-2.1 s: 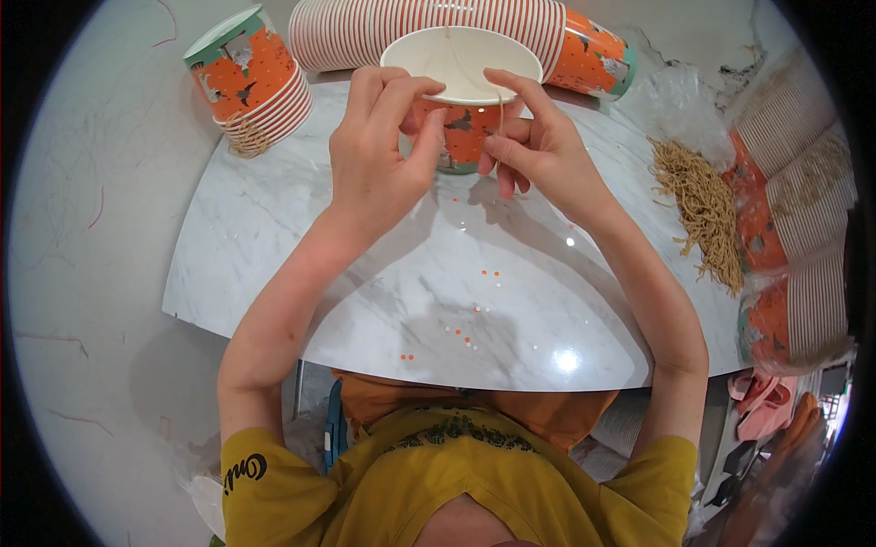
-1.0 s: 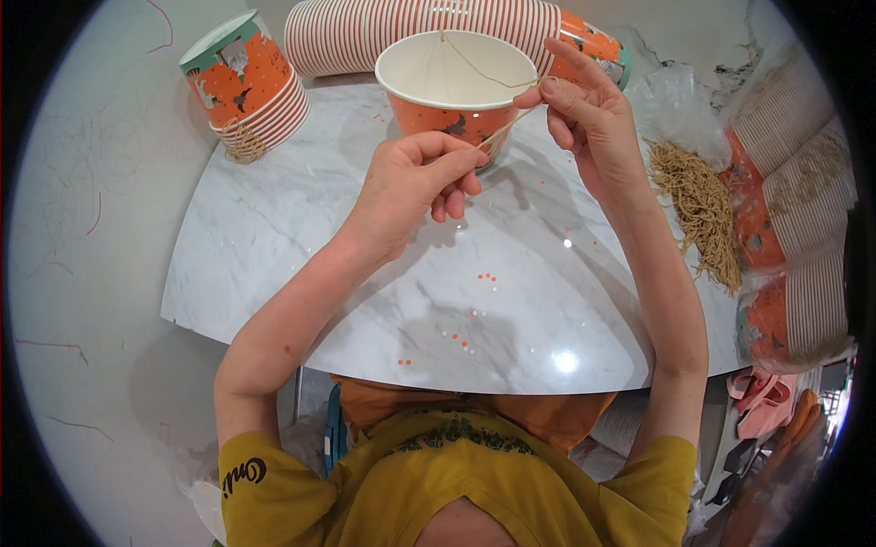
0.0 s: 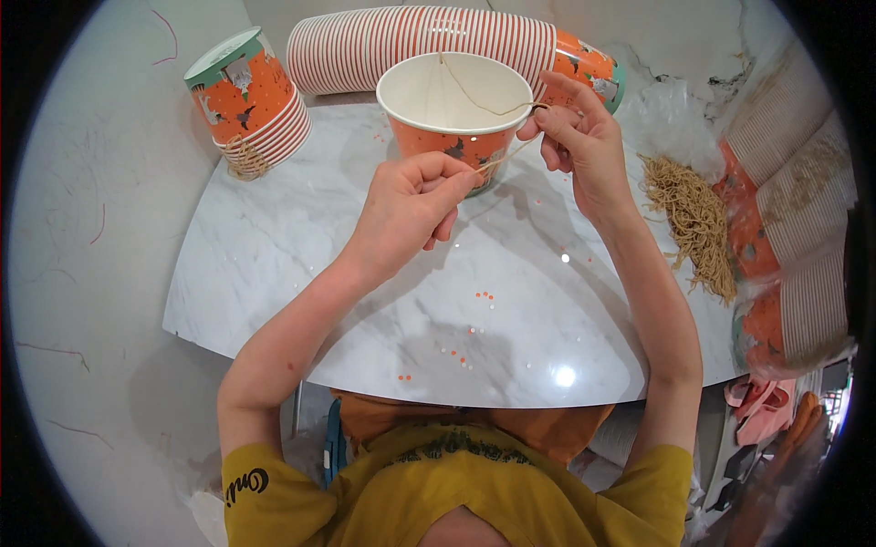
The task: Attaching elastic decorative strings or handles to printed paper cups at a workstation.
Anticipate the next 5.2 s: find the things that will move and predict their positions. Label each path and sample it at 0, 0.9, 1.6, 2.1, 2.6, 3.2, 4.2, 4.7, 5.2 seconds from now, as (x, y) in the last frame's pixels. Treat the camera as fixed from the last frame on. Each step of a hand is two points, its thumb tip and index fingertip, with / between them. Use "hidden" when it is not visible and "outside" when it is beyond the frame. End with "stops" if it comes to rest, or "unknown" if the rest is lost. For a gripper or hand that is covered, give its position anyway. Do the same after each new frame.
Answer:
tan twine string: (531, 105) (532, 104) (527, 112) (519, 114) (505, 118) (507, 118) (517, 99) stops
left hand: (475, 175)/(477, 189) (471, 168)/(473, 186) (474, 174)/(474, 186) (458, 166)/(465, 181) (458, 171)/(463, 185) (452, 167)/(451, 181) (463, 135)/(467, 119) (475, 134)/(482, 124) (480, 123)/(481, 126)
right hand: (540, 113)/(540, 81) (543, 109)/(545, 80) (545, 115)/(547, 85) (484, 184)/(469, 158) (477, 180)/(477, 169) (478, 177)/(479, 172) (497, 149)/(500, 150) stops

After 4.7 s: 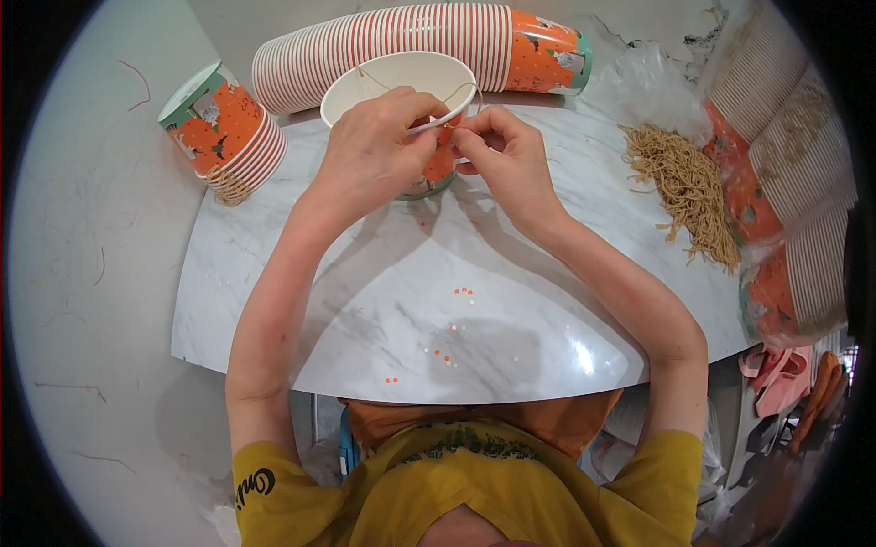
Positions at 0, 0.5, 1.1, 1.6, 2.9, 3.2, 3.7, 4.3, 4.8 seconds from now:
orange printed paper cup: (411, 118) (407, 129) (397, 137) (413, 136) (465, 102) (461, 103) (457, 102) (458, 98) (447, 95)
tan twine string: (472, 86) (473, 88) (464, 90) (462, 95) (490, 99) (494, 100) (495, 91) (495, 89) (472, 87)
left hand: (431, 132)/(439, 120) (434, 120)/(439, 122) (440, 128)/(439, 135) (412, 111)/(402, 113) (417, 109)/(410, 109) (417, 142)/(418, 145) (450, 149)/(453, 153) (454, 114)/(461, 125) (451, 117)/(456, 122)
right hand: (459, 136)/(459, 139) (458, 140)/(461, 143) (458, 140)/(460, 142) (490, 114)/(488, 112) (473, 143)/(477, 141) (461, 150)/(464, 146) (459, 137)/(460, 140) (472, 140)/(474, 134) (470, 135)/(475, 129)

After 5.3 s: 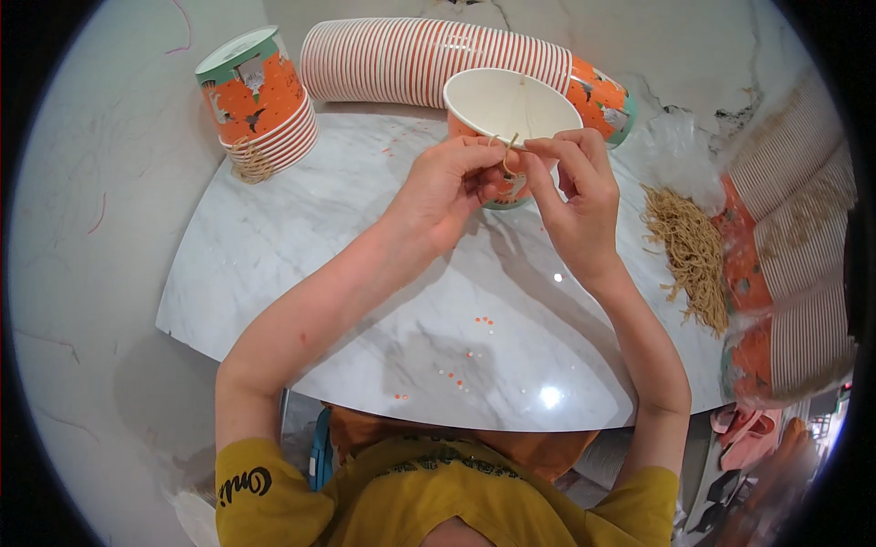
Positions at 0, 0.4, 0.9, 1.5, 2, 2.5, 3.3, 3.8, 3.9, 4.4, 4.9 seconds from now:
tan twine string: (520, 135) (517, 138) (510, 139) (510, 145) (510, 146) (507, 151) (477, 154) (508, 109) (508, 108) (495, 115) (492, 130)
left hand: (498, 145)/(504, 150) (510, 163)/(509, 167) (495, 154)/(499, 151) (507, 174)/(509, 173) (492, 154)/(494, 167) (500, 167)/(499, 170) (468, 173)/(466, 168) (455, 173)/(459, 162) (454, 172)/(458, 162) (453, 171)/(456, 157) (462, 169)/(452, 150)
right hand: (529, 166)/(533, 152) (524, 169)/(525, 160) (526, 165)/(527, 158) (521, 170)/(526, 169) (509, 184)/(519, 179) (513, 180)/(523, 175) (480, 165)/(489, 162) (482, 171)/(484, 161) (482, 171)/(483, 160) (484, 174)/(487, 166) (483, 180)/(481, 170)

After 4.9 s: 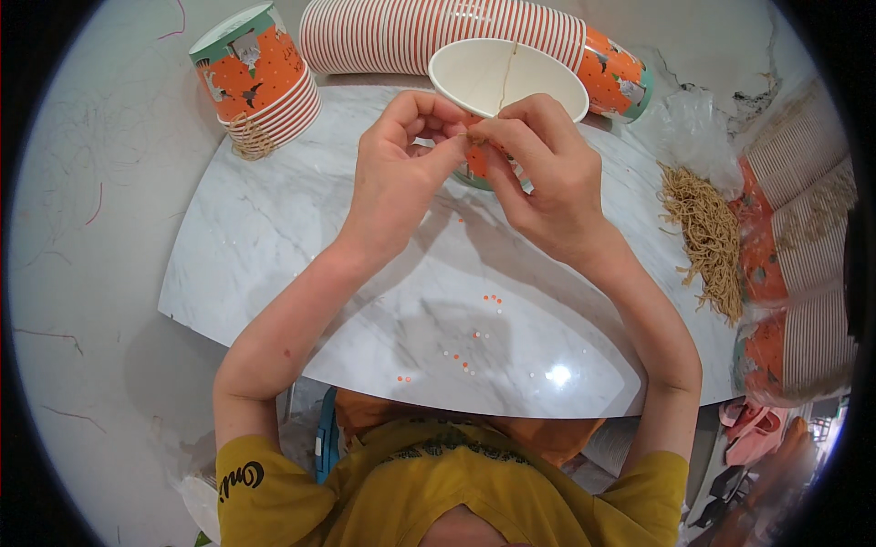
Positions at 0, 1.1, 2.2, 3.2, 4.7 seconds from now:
tan twine string: (502, 96) (492, 120) (502, 137) (510, 146) (495, 142)
left hand: (470, 137)/(459, 117) (464, 139)/(460, 123) (478, 155)/(479, 146) (496, 159)/(501, 157) (466, 132)/(469, 143)
right hand: (492, 150)/(490, 138) (497, 156)/(503, 146) (507, 168)/(511, 162) (512, 184)/(516, 174) (499, 190)/(501, 182)

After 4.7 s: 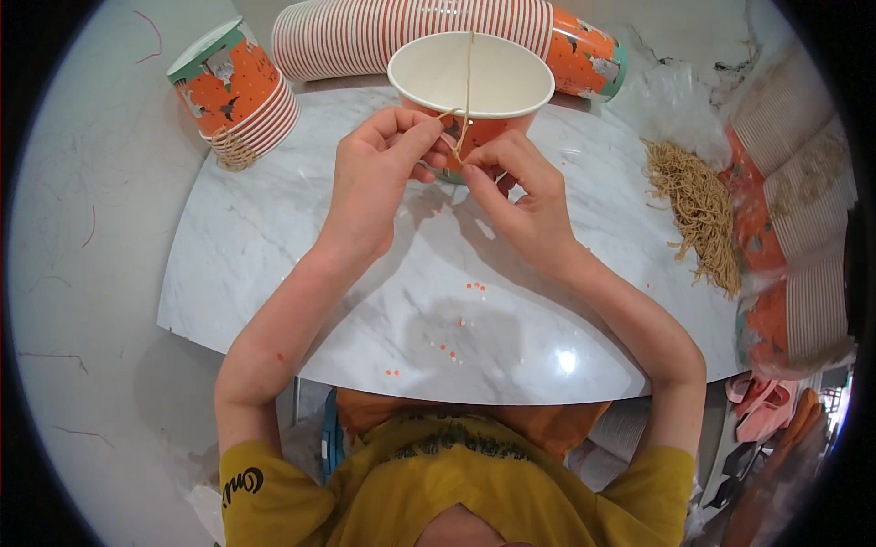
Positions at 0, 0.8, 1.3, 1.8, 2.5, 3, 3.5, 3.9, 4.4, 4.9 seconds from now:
orange printed paper cup: (469, 103) (469, 102) (467, 104) (469, 106) (486, 116) (490, 113) (481, 109) stops
tan twine string: (464, 127) (454, 127) (445, 131) (440, 132) (441, 133) (460, 135) (448, 132) (469, 119) (491, 127) (500, 109)
left hand: (433, 121)/(439, 131) (417, 110)/(426, 126) (416, 113)/(424, 127) (417, 112)/(422, 122) (418, 109)/(422, 119) (450, 152)/(447, 167) (443, 147)/(436, 157) (445, 144)/(444, 142) (429, 146)/(461, 110) (442, 149)/(459, 110)
right hand: (473, 174)/(474, 166) (462, 175)/(463, 167) (454, 178)/(455, 171) (450, 189)/(452, 187) (446, 192)/(452, 190) (453, 187)/(455, 192) (480, 136)/(465, 117) (494, 135)/(485, 120) (513, 97)/(471, 80) (555, 125)/(513, 90)

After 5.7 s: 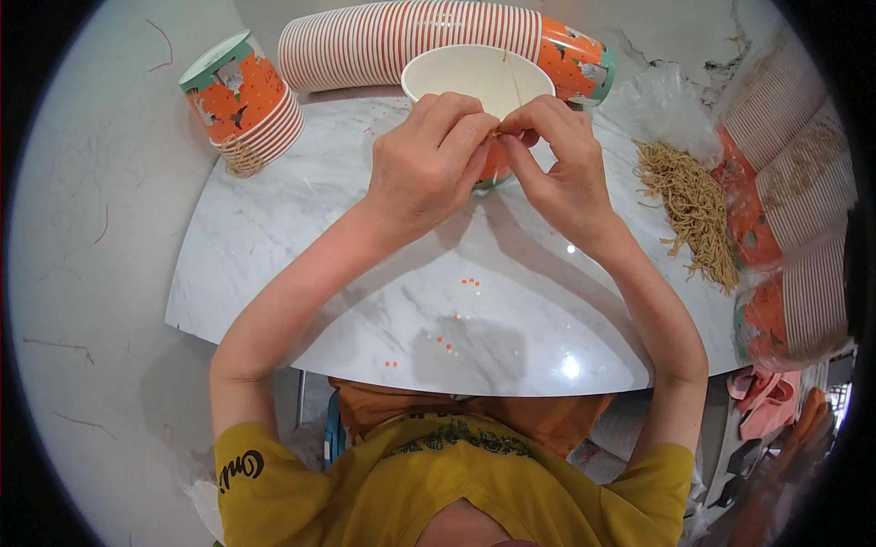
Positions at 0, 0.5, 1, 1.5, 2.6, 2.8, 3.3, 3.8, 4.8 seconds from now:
tan twine string: (504, 123) (502, 125) (488, 155) (456, 155) (451, 165) (451, 164) (450, 166) (451, 171) (501, 121)
left hand: (482, 143)/(487, 126) (466, 148)/(476, 135) (404, 138)/(408, 117) (446, 140)/(446, 154) (428, 128)/(424, 138) (431, 128)/(428, 136) (428, 134)/(432, 145) (437, 132)/(431, 142) (438, 153)/(465, 122)
right hand: (510, 143)/(514, 139) (511, 148)/(517, 145) (516, 160)/(515, 155) (491, 185)/(478, 169) (489, 188)/(471, 179) (489, 188)/(471, 179) (476, 195)/(466, 180) (482, 196)/(470, 186) (474, 200)/(465, 182)

